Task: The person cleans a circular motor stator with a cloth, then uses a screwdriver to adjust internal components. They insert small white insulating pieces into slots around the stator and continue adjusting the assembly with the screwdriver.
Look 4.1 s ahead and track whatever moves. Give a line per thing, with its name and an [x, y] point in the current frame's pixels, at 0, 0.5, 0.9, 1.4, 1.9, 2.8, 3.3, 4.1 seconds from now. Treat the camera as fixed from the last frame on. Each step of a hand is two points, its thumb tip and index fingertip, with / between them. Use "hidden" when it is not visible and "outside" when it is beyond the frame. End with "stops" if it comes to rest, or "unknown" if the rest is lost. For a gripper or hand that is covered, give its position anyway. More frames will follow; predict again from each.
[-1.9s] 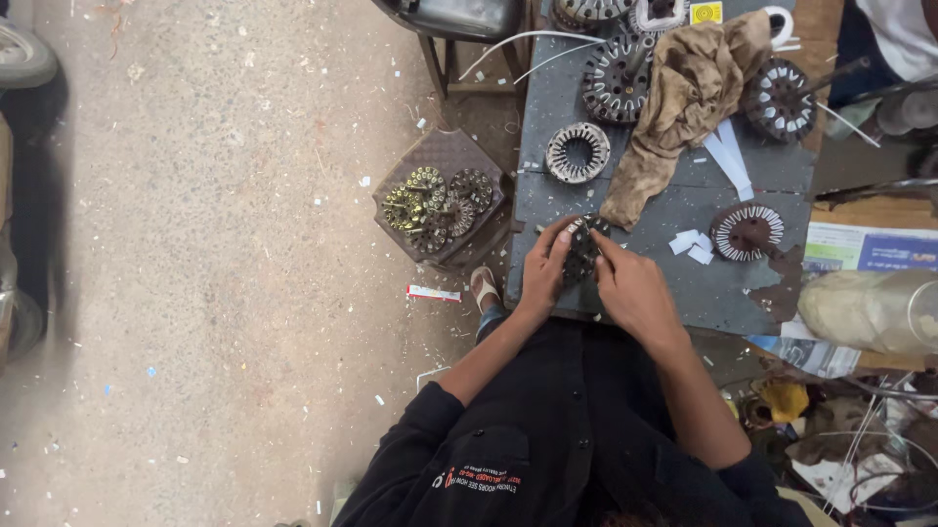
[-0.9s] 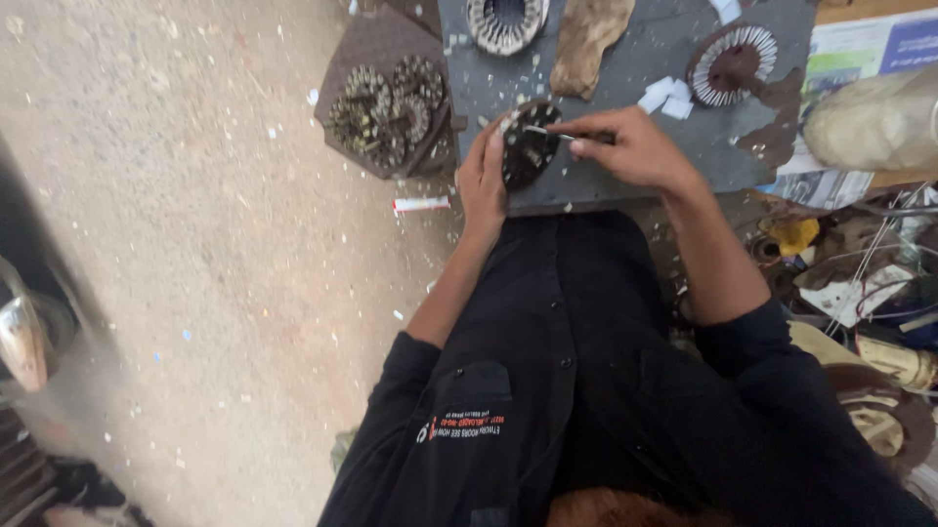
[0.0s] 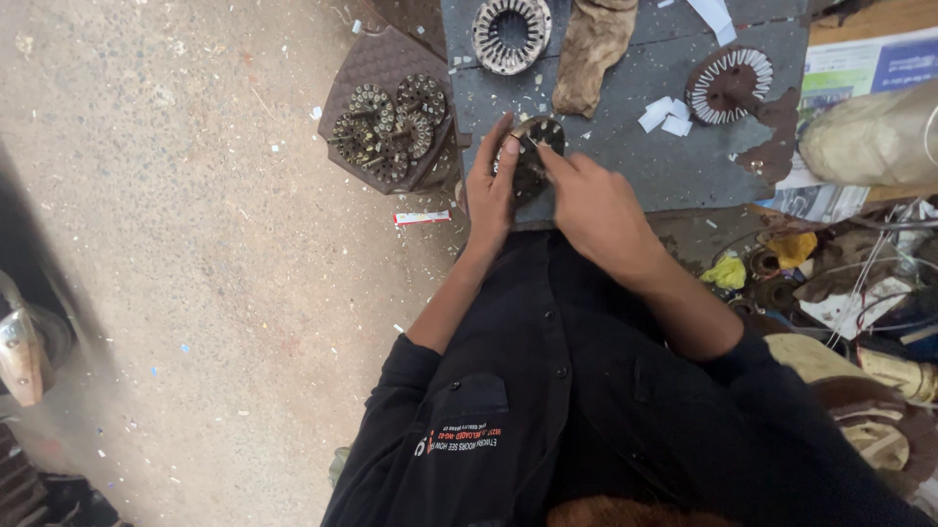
dark circular motor stator: [529, 155] [526, 154] [524, 154] [528, 147] [511, 148] [518, 146] [515, 148] [521, 127]
green-handled screwdriver: [539, 149] hidden hidden hidden [542, 179] [548, 153] [552, 137] [670, 100]
left hand: [509, 142]/[508, 118] [508, 142]/[516, 126] [505, 143]/[511, 127] [521, 152]/[515, 131] [496, 138]/[499, 125] [496, 139]/[503, 122] [493, 144]/[478, 121] [503, 121]/[507, 108]
right hand: [561, 187]/[548, 149] [525, 193]/[528, 149] [536, 187]/[536, 141] [525, 171]/[523, 134] [564, 202]/[546, 176] [529, 182]/[527, 143] [538, 146]/[520, 122] [650, 121]/[642, 84]

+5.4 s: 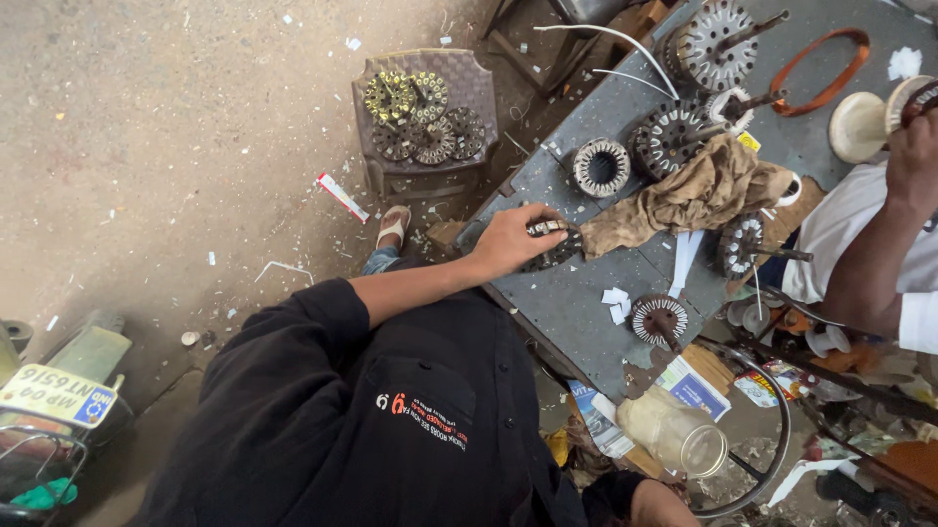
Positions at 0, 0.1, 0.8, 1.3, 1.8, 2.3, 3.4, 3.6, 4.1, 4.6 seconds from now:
green-handled screwdriver: hidden hidden [615, 309] [580, 266] [570, 278] [558, 265] [591, 269] stops
left hand: [563, 237]/[557, 220] [564, 236]/[558, 220] [548, 245]/[552, 226] [536, 243]/[537, 224] [558, 242]/[564, 228] [549, 240]/[555, 224] [541, 243]/[543, 227] stops
right hand: [809, 426]/[840, 418] [807, 420]/[839, 413] [609, 310]/[621, 295] [581, 281]/[583, 261] [568, 289]/[574, 268] [552, 280]/[561, 256] [597, 283]/[594, 261] [595, 284]/[589, 264] [599, 295]/[592, 266] [585, 283]/[584, 264]

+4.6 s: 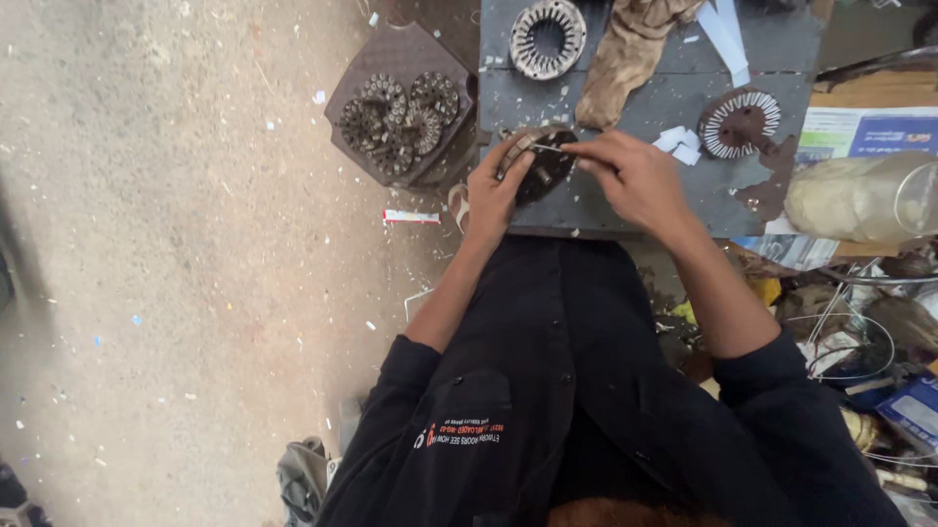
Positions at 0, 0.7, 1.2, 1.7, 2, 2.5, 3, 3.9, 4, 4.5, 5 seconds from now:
dark circular motor stator: [538, 164] [535, 165] [541, 171] [540, 166] [536, 164] [542, 156] [543, 152] [535, 156] [537, 141] [540, 158] [572, 181]
green-handled screwdriver: [573, 152] [584, 174] [595, 168] [569, 166] [554, 160] hidden hidden hidden hidden [576, 144] [586, 150]
left hand: [527, 161]/[521, 139] [521, 164]/[511, 131] [535, 154]/[533, 141] [524, 156]/[528, 140] [521, 153]/[526, 135] [524, 154]/[529, 139] [536, 150]/[535, 132] [524, 139]/[521, 122] [521, 142]/[514, 121] [527, 147]/[524, 131] [556, 173]/[551, 153]
right hand: [581, 169]/[567, 152] [620, 173]/[577, 173] [597, 184]/[591, 159] [574, 193]/[572, 162] [564, 194]/[559, 160] [552, 196]/[553, 181] [528, 179]/[528, 145] [533, 182]/[533, 142] [540, 179]/[539, 142] [584, 159]/[573, 140] [638, 202]/[617, 185]

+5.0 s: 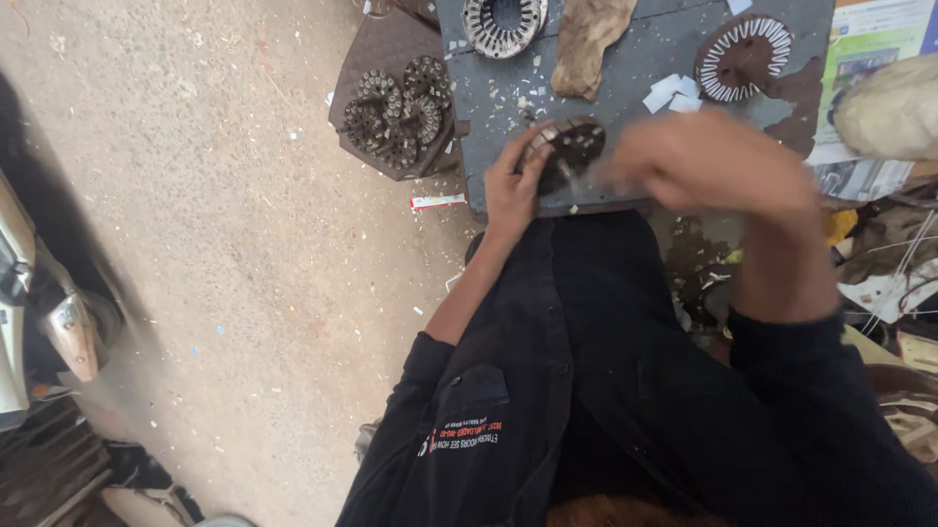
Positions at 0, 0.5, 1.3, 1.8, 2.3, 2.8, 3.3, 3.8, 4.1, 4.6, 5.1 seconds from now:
dark circular motor stator: [564, 154] [529, 129] [525, 124] [523, 121] [524, 123] [532, 135] [528, 129] [529, 126] [535, 120] [531, 133] [529, 129]
green-handled screwdriver: [557, 125] [569, 130] [596, 126] [539, 131] [550, 105] [569, 131] [601, 133] [551, 115] [554, 119] [560, 126] [532, 130]
left hand: [544, 149]/[536, 127] [508, 124]/[504, 107] [496, 106]/[500, 88] [496, 113]/[505, 85] [496, 120]/[505, 92] [501, 125]/[509, 101] [523, 104]/[508, 94] [503, 110]/[508, 90] [507, 103]/[493, 77] [519, 109]/[512, 94] [508, 116]/[506, 102]
right hand: [623, 172]/[598, 157] [570, 150]/[563, 127] [594, 139]/[584, 112] [541, 142]/[533, 111] [568, 124]/[546, 103] [582, 147]/[568, 126] [607, 145]/[595, 125] [571, 140]/[554, 117] [597, 138]/[585, 131] [569, 153]/[563, 123] [550, 166]/[534, 127]

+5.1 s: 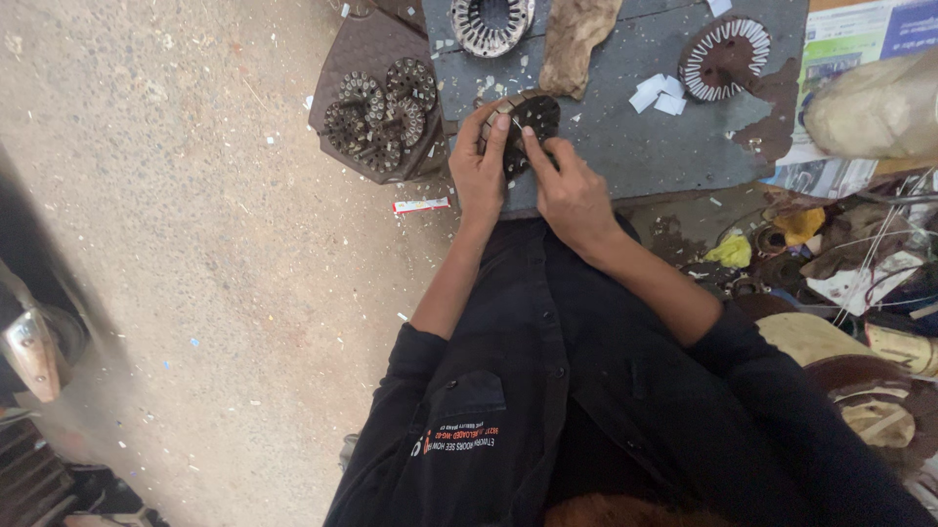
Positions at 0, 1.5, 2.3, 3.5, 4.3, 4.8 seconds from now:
dark circular motor stator: [522, 130] [513, 108] [510, 127] [513, 126] [515, 118] [498, 124]
green-handled screwdriver: [525, 132] hidden [529, 132] [553, 127] [588, 17] outside
dirty brown cloth: [577, 42] [577, 42] [577, 42] [577, 42] outside [560, 35]
left hand: [500, 118]/[499, 103] [500, 113]/[489, 97] [482, 130]/[477, 111] [502, 115]/[493, 94] [494, 107]/[492, 87] [477, 112]/[476, 95]
right hand: [542, 168]/[527, 129] [517, 164]/[520, 123] [553, 162]/[531, 136] [560, 149]/[549, 118] outside unknown

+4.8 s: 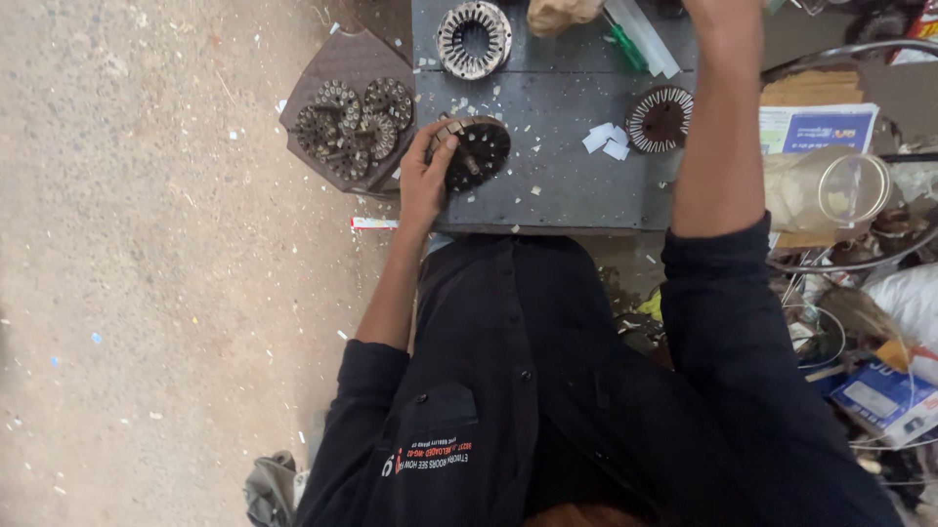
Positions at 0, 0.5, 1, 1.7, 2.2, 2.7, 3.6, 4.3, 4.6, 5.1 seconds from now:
dark circular motor stator: [471, 154] [431, 155] [369, 236] [331, 243] [337, 213] [437, 134] [452, 141] [433, 120] [396, 141] [393, 154]
dirty brown cloth: [541, 82] [513, 120] [486, 156] [452, 108] [421, 170] [449, 174] [472, 197] [458, 162] [446, 194] [438, 175]
left hand: [453, 139]/[452, 124] [400, 138]/[408, 127] [327, 228]/[335, 215] [290, 245]/[304, 230] [295, 205]/[307, 192] [427, 114]/[432, 107] [431, 118]/[445, 104] [428, 114]/[413, 75] [355, 125]/[380, 109] [351, 137]/[376, 116]

